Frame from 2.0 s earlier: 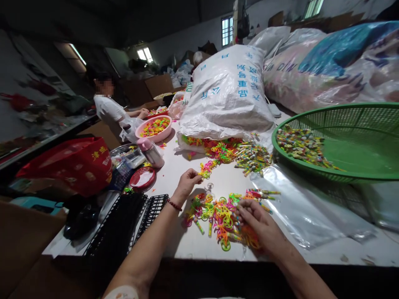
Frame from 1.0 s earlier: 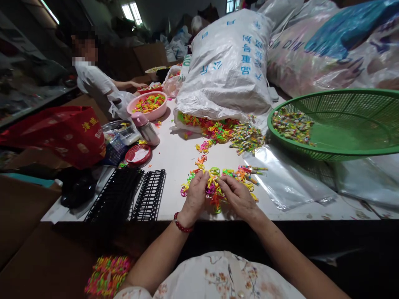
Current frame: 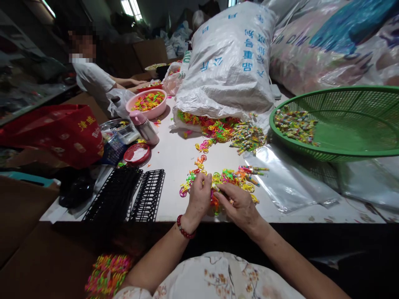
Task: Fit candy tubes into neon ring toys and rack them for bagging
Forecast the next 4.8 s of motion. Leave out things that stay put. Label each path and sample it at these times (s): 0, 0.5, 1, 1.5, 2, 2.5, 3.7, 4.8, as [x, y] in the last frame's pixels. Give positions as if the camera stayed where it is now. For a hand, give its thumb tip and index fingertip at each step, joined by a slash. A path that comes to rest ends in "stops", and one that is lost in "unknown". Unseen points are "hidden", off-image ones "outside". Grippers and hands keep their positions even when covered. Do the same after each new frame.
red ring toy: hidden [202, 159] [199, 154] [196, 162] [194, 170] [194, 169] [196, 173] [204, 197]
handful of candy tubes: hidden hidden hidden [234, 146] [246, 149] [231, 156] [234, 164] [219, 195]
left hand: [210, 175]/[208, 186] [203, 161]/[198, 161] [202, 155]/[197, 159] [197, 166]/[195, 167] [203, 176]/[198, 173] [201, 175]/[197, 174] [203, 176]/[201, 174] [206, 182]/[201, 185]
right hand: [218, 192]/[214, 193] [237, 170]/[235, 170] [237, 151]/[237, 150] [236, 150]/[234, 150] [246, 151]/[244, 150] [230, 158]/[233, 157] [230, 166]/[230, 168] [215, 196]/[210, 191]

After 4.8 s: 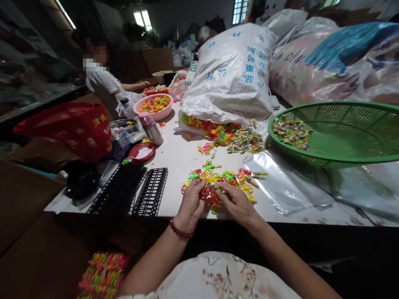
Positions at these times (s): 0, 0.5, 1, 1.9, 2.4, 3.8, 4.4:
handful of candy tubes: [221, 190] [223, 190] [225, 195] [263, 183] [254, 184] [228, 185] [225, 193]
pink ring toy: [206, 149] [206, 149] [206, 149] [207, 147] [197, 142] [215, 186] [212, 194]
left hand: [209, 178]/[204, 181] [206, 177]/[206, 184] [208, 178]/[208, 185] [204, 153]/[204, 154] [203, 146]/[199, 147] [215, 180]/[212, 175] [212, 179]/[212, 176]
right hand: [217, 191]/[212, 187] [216, 191]/[214, 188] [217, 194]/[212, 189] [257, 181]/[255, 174] [246, 183]/[245, 180] [223, 185]/[221, 182] [221, 192]/[217, 188]

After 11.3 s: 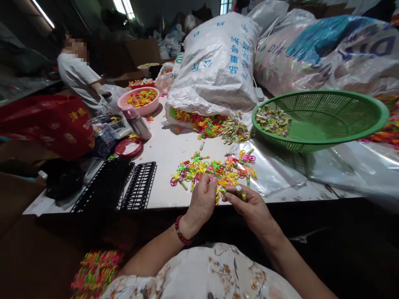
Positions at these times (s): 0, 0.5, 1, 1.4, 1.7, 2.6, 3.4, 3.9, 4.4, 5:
handful of candy tubes: [238, 194] [240, 181] [242, 179] [238, 181] [223, 173] [219, 184] [216, 190] [232, 178] hidden hidden
yellow ring toy: [219, 194] [219, 173] hidden hidden hidden hidden hidden hidden hidden hidden
green and yellow ring toy: hidden hidden [202, 135] [193, 138] [185, 148] [203, 181] [206, 186] hidden hidden hidden
left hand: [214, 177]/[212, 187] [215, 161]/[214, 172] [203, 133]/[202, 135] [196, 141]/[192, 141] [186, 150]/[185, 153] [200, 167]/[201, 173] [203, 172]/[203, 178] [203, 157]/[205, 166] [197, 153]/[194, 153] [188, 150]/[188, 150]
right hand: [225, 192]/[222, 189] [232, 181]/[228, 175] [240, 181]/[235, 173] [232, 180]/[229, 181] [215, 172]/[213, 170] [210, 182]/[207, 184] [210, 188]/[206, 187] [228, 176]/[223, 174] [233, 170]/[229, 171] [222, 167]/[217, 168]

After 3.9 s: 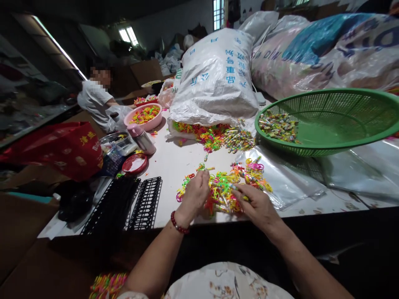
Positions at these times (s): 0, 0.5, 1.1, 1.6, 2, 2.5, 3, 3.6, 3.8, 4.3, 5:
green and pink ring toy: hidden hidden hidden [208, 146] [183, 153] [177, 166] [195, 195] [204, 208] [201, 213] [201, 207] [204, 209]
handful of candy tubes: hidden hidden hidden hidden [201, 158] [205, 158] [211, 191] [214, 210] [212, 216] [211, 211] [216, 210]
left hand: [207, 173]/[209, 181] [202, 166]/[198, 166] [192, 163]/[192, 163] [208, 151]/[207, 147] [184, 150]/[180, 153] [175, 167]/[172, 163] [196, 195]/[193, 191] [204, 202]/[200, 199] [199, 200]/[195, 200] [196, 198]/[198, 200] [198, 197]/[200, 204]
right hand: [235, 192]/[229, 189] [240, 184]/[236, 184] [228, 181]/[223, 182] [218, 164]/[218, 169] [202, 163]/[204, 163] [196, 160]/[199, 160] [208, 194]/[206, 188] [213, 213]/[200, 204] [211, 218]/[200, 213] [209, 213]/[201, 205] [207, 211]/[207, 212]

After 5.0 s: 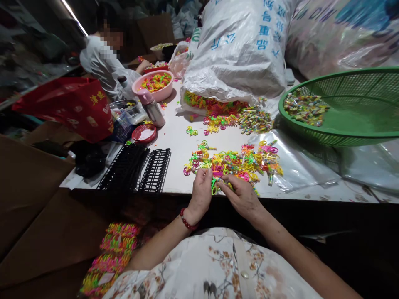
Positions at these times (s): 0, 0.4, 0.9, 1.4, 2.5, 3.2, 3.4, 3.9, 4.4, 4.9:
black plastic rack: [155, 170] [155, 170] [155, 170] [155, 170] [155, 170] [155, 170] [155, 170] [155, 170] [158, 165] [159, 159]
handful of candy tubes: [227, 183] [225, 186] [253, 161] [253, 174] [224, 177] [227, 179] [225, 180] [216, 191] [203, 181] hidden
green and yellow ring toy: [192, 131] [192, 131] [192, 131] [189, 125] [215, 178] [216, 181] [217, 182] [210, 188] [197, 173] hidden
left hand: [211, 170]/[211, 177] [213, 169]/[210, 179] [194, 140]/[197, 141] [193, 126]/[191, 128] [212, 165]/[207, 164] [213, 166]/[210, 166] [214, 168]/[211, 167] [213, 171]/[211, 172] [166, 175]/[157, 166] [160, 173]/[161, 167]
right hand: [219, 183]/[218, 184] [220, 187]/[217, 191] [252, 159]/[249, 155] [245, 171]/[240, 170] [224, 176]/[216, 176] [225, 175]/[225, 177] [226, 176]/[224, 179] [217, 192]/[214, 193] [203, 185]/[204, 188] [212, 153]/[213, 158]

